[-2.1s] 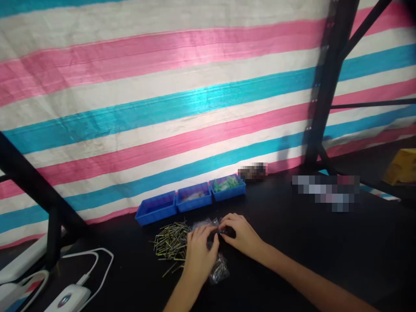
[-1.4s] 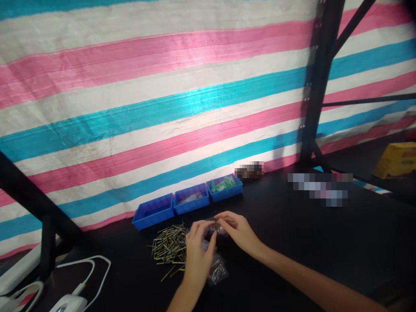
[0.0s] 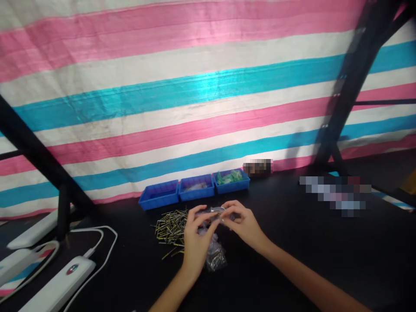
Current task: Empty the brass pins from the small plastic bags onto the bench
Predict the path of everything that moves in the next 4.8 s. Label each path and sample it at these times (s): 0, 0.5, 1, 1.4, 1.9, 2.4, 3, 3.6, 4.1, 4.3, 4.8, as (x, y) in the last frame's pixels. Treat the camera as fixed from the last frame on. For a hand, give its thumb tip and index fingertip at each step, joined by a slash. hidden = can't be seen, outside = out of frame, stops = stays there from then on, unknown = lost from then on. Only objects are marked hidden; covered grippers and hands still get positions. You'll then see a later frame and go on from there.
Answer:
small clear plastic bag: (215, 213) (221, 214) (215, 204) (222, 216) (226, 217) (219, 215) (215, 215) (214, 217) stops
left hand: (216, 220)/(216, 216) (206, 213)/(207, 205) (205, 222)/(203, 207) (201, 219)/(200, 204) (214, 231)/(221, 228) (212, 215)/(209, 218) (217, 218)/(212, 218) (220, 220)/(213, 217) (219, 221)/(214, 216) (216, 221)/(215, 219) (210, 220)/(213, 223)
right hand: (222, 219)/(221, 219) (222, 212)/(223, 211) (213, 197)/(215, 200) (216, 209)/(218, 203) (223, 221)/(227, 217) (219, 211)/(219, 215) (220, 221)/(214, 217) (219, 221)/(215, 216) (220, 222)/(218, 217) (220, 223)/(219, 221) (218, 226)/(216, 223)

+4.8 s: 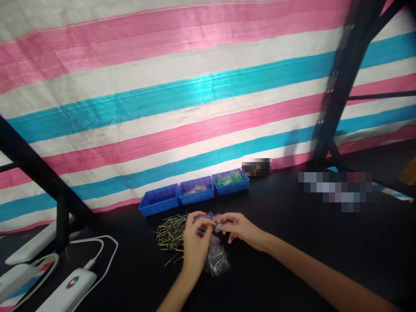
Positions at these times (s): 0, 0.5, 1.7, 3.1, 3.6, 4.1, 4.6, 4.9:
small clear plastic bag: (216, 223) (216, 223) (218, 210) (216, 220) hidden hidden hidden hidden
left hand: (212, 223)/(215, 226) (211, 221)/(213, 225) (206, 223)/(208, 215) (210, 222)/(214, 220) (218, 229)/(224, 224) (216, 234)/(220, 229) (217, 231)/(218, 222) (210, 227)/(212, 224)
right hand: (220, 229)/(217, 226) (220, 228)/(213, 215) (222, 216)/(220, 214) (213, 227)/(210, 213) (220, 209)/(216, 204) (193, 196)/(197, 183) (215, 220)/(210, 212) (217, 234)/(213, 222)

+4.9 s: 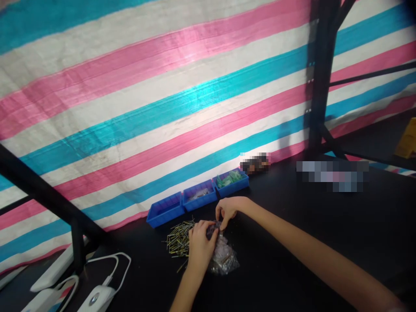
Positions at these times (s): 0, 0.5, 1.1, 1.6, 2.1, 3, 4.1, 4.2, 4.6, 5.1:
small clear plastic bag: (216, 227) (216, 224) (213, 216) (214, 220) (214, 223) (204, 212) (208, 190) (204, 188) hidden hidden
small clear plastic bag: hidden hidden hidden hidden hidden hidden (208, 232) (208, 232) (209, 234) (204, 222)
left hand: (216, 229)/(217, 226) (215, 225)/(216, 226) (216, 223)/(214, 219) (211, 222)/(212, 222) (210, 225)/(212, 225) (199, 218)/(201, 218) (214, 230)/(211, 225) (215, 231)/(212, 226) (219, 236)/(213, 229) (207, 219)/(203, 218)
right hand: (223, 235)/(219, 224) (218, 223)/(217, 224) (218, 215)/(218, 217) (222, 221)/(217, 219) (220, 224)/(216, 220) (207, 204)/(206, 212) (209, 187)/(212, 190) (209, 187)/(209, 187) (207, 188)/(206, 185) (206, 217)/(204, 217)

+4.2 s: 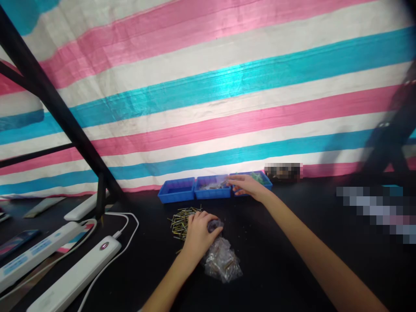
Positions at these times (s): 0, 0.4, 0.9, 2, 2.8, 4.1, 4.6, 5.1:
small clear plastic bag: (214, 226) (215, 228) (214, 216) (208, 206) (208, 205) (215, 217) hidden hidden
small clear plastic bag: hidden hidden hidden (215, 226) (215, 226) (215, 226) (213, 217) (213, 215)
left hand: (222, 228)/(220, 221) (225, 234)/(220, 225) (218, 214)/(213, 211) (211, 209)/(207, 208) (209, 208)/(210, 208) (213, 212)/(217, 215) (238, 255)/(236, 255) (248, 269)/(249, 264)
right hand: (227, 181)/(226, 181) (225, 182)/(224, 179) (218, 211)/(215, 210) (214, 206)/(213, 206) (212, 205)/(209, 202) (220, 243)/(214, 220) (222, 223)/(214, 211) (218, 213)/(217, 207)

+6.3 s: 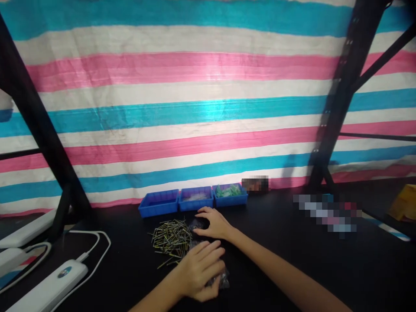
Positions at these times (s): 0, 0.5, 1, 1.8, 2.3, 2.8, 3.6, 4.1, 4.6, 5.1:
small clear plastic bag: (197, 225) (200, 219) (199, 214) (194, 222) (195, 223) (196, 228) hidden hidden hidden hidden
left hand: (215, 275)/(226, 267) (202, 245)/(208, 241) (196, 226)/(190, 215) (192, 223)/(192, 224) (190, 223)/(192, 226) (191, 222)/(192, 220) (197, 234)/(202, 228) (197, 235)/(202, 230) (202, 242)/(208, 235) (200, 240)/(206, 234)
right hand: (195, 233)/(195, 217) (199, 229)/(197, 211) (199, 219)/(198, 216) (198, 224)/(195, 216) (199, 224)/(200, 223) (195, 221)/(195, 224) (209, 196)/(210, 190) (211, 202)/(208, 202) (202, 206)/(201, 196) (207, 203)/(202, 197)

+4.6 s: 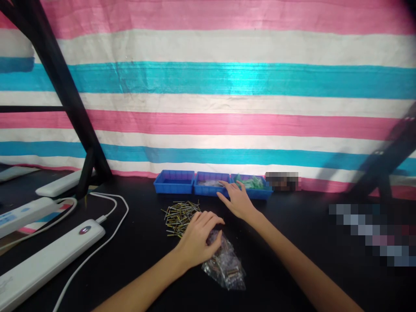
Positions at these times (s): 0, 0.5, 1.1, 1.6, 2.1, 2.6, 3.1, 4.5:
bunch of small plastic bags of brass pins: (224, 263) (224, 263) (220, 257) (218, 234) (224, 227) (223, 230) stops
left hand: (218, 232)/(226, 226) (216, 231)/(224, 225) (208, 218)/(213, 214) (221, 257)/(212, 255) (222, 239)/(224, 242) (218, 230)/(218, 233) (219, 227)/(216, 230) (217, 222)/(215, 212)
right hand: (219, 193)/(219, 183) (226, 191)/(221, 184) (230, 275)/(211, 229) (221, 225)/(221, 220) (223, 215)/(220, 217) (223, 207)/(219, 209) (226, 203)/(222, 205) (228, 203)/(224, 204)

